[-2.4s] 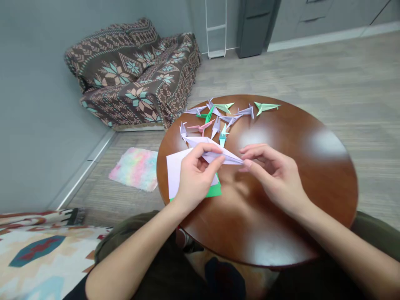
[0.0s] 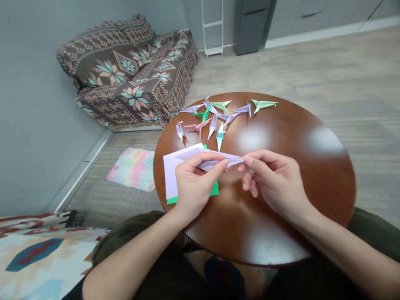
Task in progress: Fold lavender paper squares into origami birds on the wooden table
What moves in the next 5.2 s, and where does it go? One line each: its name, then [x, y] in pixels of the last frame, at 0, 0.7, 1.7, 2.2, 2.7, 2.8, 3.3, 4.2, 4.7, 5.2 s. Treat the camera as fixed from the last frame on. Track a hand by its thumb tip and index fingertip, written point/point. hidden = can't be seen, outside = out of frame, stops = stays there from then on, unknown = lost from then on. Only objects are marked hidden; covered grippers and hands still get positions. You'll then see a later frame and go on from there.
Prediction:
partly folded lavender origami paper: [209, 160] [218, 158] [223, 159] [225, 162] [226, 158] [226, 159] [229, 164] [235, 160] [229, 166] [217, 165]
left hand: [229, 162]/[224, 159] [230, 162]/[227, 160] [228, 164]/[222, 168] [231, 166]/[220, 166] [229, 163]/[222, 166] [229, 163]/[221, 167] [232, 167]/[221, 162] [208, 159]/[196, 130] [236, 172]/[232, 172] [236, 172]/[230, 176]
right hand: [244, 157]/[242, 165] [236, 166]/[241, 161] [234, 170]/[241, 172] [232, 171]/[245, 162] [231, 170]/[241, 166] [231, 170]/[241, 166] [229, 180]/[238, 173] [233, 175]/[247, 165] [229, 182]/[239, 167] [231, 179]/[243, 165]

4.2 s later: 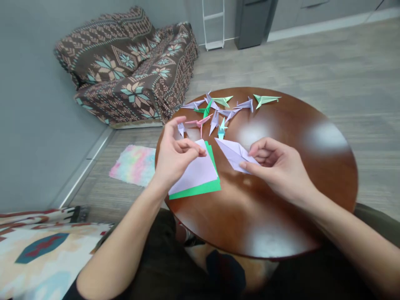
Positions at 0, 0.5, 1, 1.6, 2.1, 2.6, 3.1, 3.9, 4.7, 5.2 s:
partly folded lavender origami paper: [237, 156] [231, 162] [219, 160] [210, 157] [211, 157] [221, 152] [225, 150] [224, 147] [217, 142] [220, 144]
left hand: [209, 154]/[198, 125] [239, 167]/[234, 167] [238, 167]/[232, 171] [226, 160]/[220, 172] [224, 158]/[216, 170] [234, 161]/[224, 170] [240, 173]/[230, 173] [242, 173]/[230, 171] [236, 169]/[226, 167] [240, 170]/[226, 172]
right hand: [235, 170]/[249, 160] [231, 177]/[241, 162] [233, 175]/[245, 161] [237, 174]/[248, 162] [242, 160]/[241, 164] [228, 180]/[235, 187] [231, 183]/[234, 184] [232, 185]/[234, 185] [223, 193]/[232, 188] [228, 178]/[233, 181]

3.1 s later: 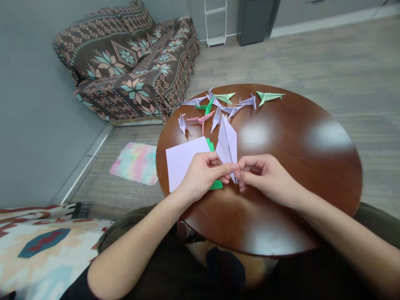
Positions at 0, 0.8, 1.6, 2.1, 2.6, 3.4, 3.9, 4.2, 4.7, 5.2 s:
partly folded lavender origami paper: [227, 147] [227, 144] [219, 139] [222, 141] [211, 133] [234, 163] [238, 157] [238, 168] [232, 160] [234, 157]
left hand: [243, 170]/[232, 170] [245, 171]/[232, 169] [239, 166]/[228, 164] [242, 167]/[229, 169] [231, 155]/[223, 163] [242, 168]/[239, 173] [227, 149]/[225, 159] [224, 156]/[235, 157] [220, 153]/[229, 150] [225, 155]/[234, 150]
right hand: [233, 180]/[236, 182] [235, 182]/[237, 183] [226, 191]/[234, 186] [231, 176]/[235, 178] [235, 175]/[238, 176] [232, 170]/[242, 172] [237, 161]/[244, 165] [249, 166]/[235, 170] [235, 165]/[230, 167] [238, 162]/[237, 165]

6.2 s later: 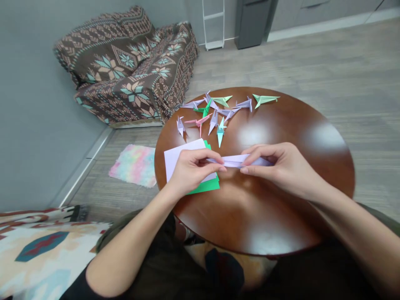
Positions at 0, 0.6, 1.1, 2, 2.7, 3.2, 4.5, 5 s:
partly folded lavender origami paper: [238, 161] [237, 167] [238, 170] [240, 160] [236, 164] [234, 165] [226, 164] [226, 172]
left hand: [228, 167]/[223, 165] [232, 169]/[223, 168] [233, 171]/[222, 171] [212, 144]/[206, 144] [230, 157]/[225, 164] [238, 166]/[228, 170] [232, 164]/[228, 166] [231, 169]/[222, 165]
right hand: [240, 172]/[242, 172] [234, 173]/[242, 178] [234, 174]/[246, 179] [239, 165]/[243, 164] [237, 165]/[232, 162] [235, 167]/[235, 167] [228, 170]/[236, 164] [234, 171]/[236, 174]

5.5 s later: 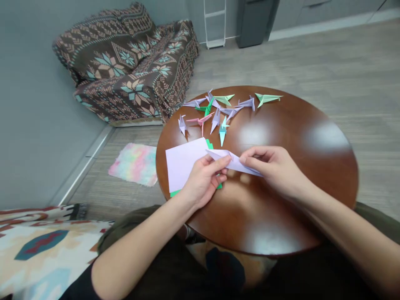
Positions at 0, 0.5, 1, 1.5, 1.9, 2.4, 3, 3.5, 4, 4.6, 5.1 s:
partly folded lavender origami paper: [233, 163] [228, 165] [216, 157] [210, 154] [216, 158] [204, 151] [209, 150] [237, 159] [232, 158] [234, 166] [235, 166]
left hand: [233, 156]/[229, 159] [237, 158]/[228, 168] [234, 157]/[226, 156] [230, 155]/[224, 160] [237, 162]/[232, 166] [225, 151]/[219, 156] [228, 152]/[227, 158] [245, 167]/[241, 179] [241, 166]/[238, 174] [245, 168]/[245, 178] [248, 173]/[243, 177]
right hand: [238, 161]/[241, 167] [233, 167]/[235, 172] [234, 169]/[235, 174] [234, 169]/[236, 176] [233, 171]/[234, 177] [240, 170]/[239, 175] [231, 173]/[232, 180] [237, 171]/[241, 174] [246, 160]/[249, 157] [238, 167]/[245, 169] [239, 177]/[246, 171]

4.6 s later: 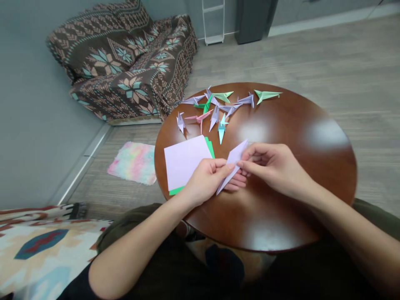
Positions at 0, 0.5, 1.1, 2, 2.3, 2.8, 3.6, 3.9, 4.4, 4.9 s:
partly folded lavender origami paper: [233, 163] [233, 163] [234, 163] [231, 165] [233, 170] [233, 172] [231, 178] stops
left hand: [244, 165]/[244, 176] [247, 171]/[242, 175] [246, 178]/[244, 173] [233, 168]/[228, 166] [236, 169]/[229, 166] [236, 172]/[230, 168] [239, 173]/[237, 172] [240, 173]/[237, 170] [239, 169]/[237, 169] [239, 169]/[236, 168]
right hand: [236, 165]/[244, 167] [238, 174]/[245, 168] [233, 166]/[240, 166] [236, 164]/[233, 159] [238, 166]/[235, 169] [239, 169]/[238, 168] [237, 169]/[238, 168] [236, 161]/[239, 156] [231, 163]/[236, 165] [229, 164]/[238, 164]

